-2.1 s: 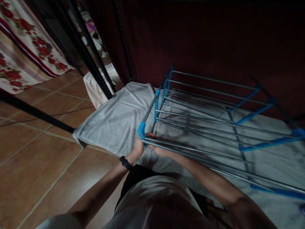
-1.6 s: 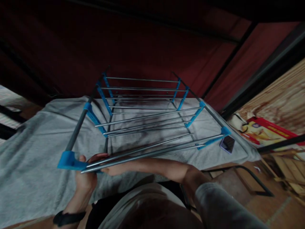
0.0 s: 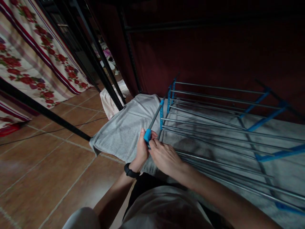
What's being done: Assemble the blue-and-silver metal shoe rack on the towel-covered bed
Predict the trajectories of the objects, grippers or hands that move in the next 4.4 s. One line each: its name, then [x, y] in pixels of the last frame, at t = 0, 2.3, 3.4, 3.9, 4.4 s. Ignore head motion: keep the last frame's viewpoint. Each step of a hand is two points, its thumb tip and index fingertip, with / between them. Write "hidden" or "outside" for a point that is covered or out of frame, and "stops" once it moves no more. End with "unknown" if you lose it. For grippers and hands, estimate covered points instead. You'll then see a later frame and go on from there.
blue-and-silver metal shoe rack: [212, 134] [201, 127] [202, 126] [199, 129] [210, 135]
left hand: [143, 129]/[155, 138] [243, 175]/[241, 174] [246, 185]/[248, 183] [250, 190]/[254, 188] [248, 207]/[247, 204]
right hand: [154, 149]/[151, 146] [293, 208]/[292, 201] [271, 199]/[267, 193] [268, 199]/[267, 196] unknown

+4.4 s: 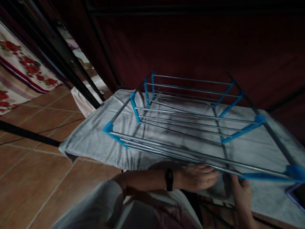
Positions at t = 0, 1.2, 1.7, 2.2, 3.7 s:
blue-and-silver metal shoe rack: [186, 126] [177, 122] [187, 125] [178, 123] [181, 119]
left hand: [214, 185]/[215, 182] [206, 164]/[207, 166] [204, 169]/[210, 170] [206, 168]/[214, 171] [208, 160]/[213, 161]

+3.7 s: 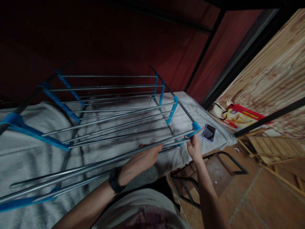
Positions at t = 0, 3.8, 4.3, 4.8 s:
blue-and-silver metal shoe rack: [122, 124] [115, 131] [122, 130] [131, 128]
left hand: [155, 150]/[161, 148] [27, 207]/[29, 202] [30, 202]/[32, 199] [62, 213]/[64, 210]

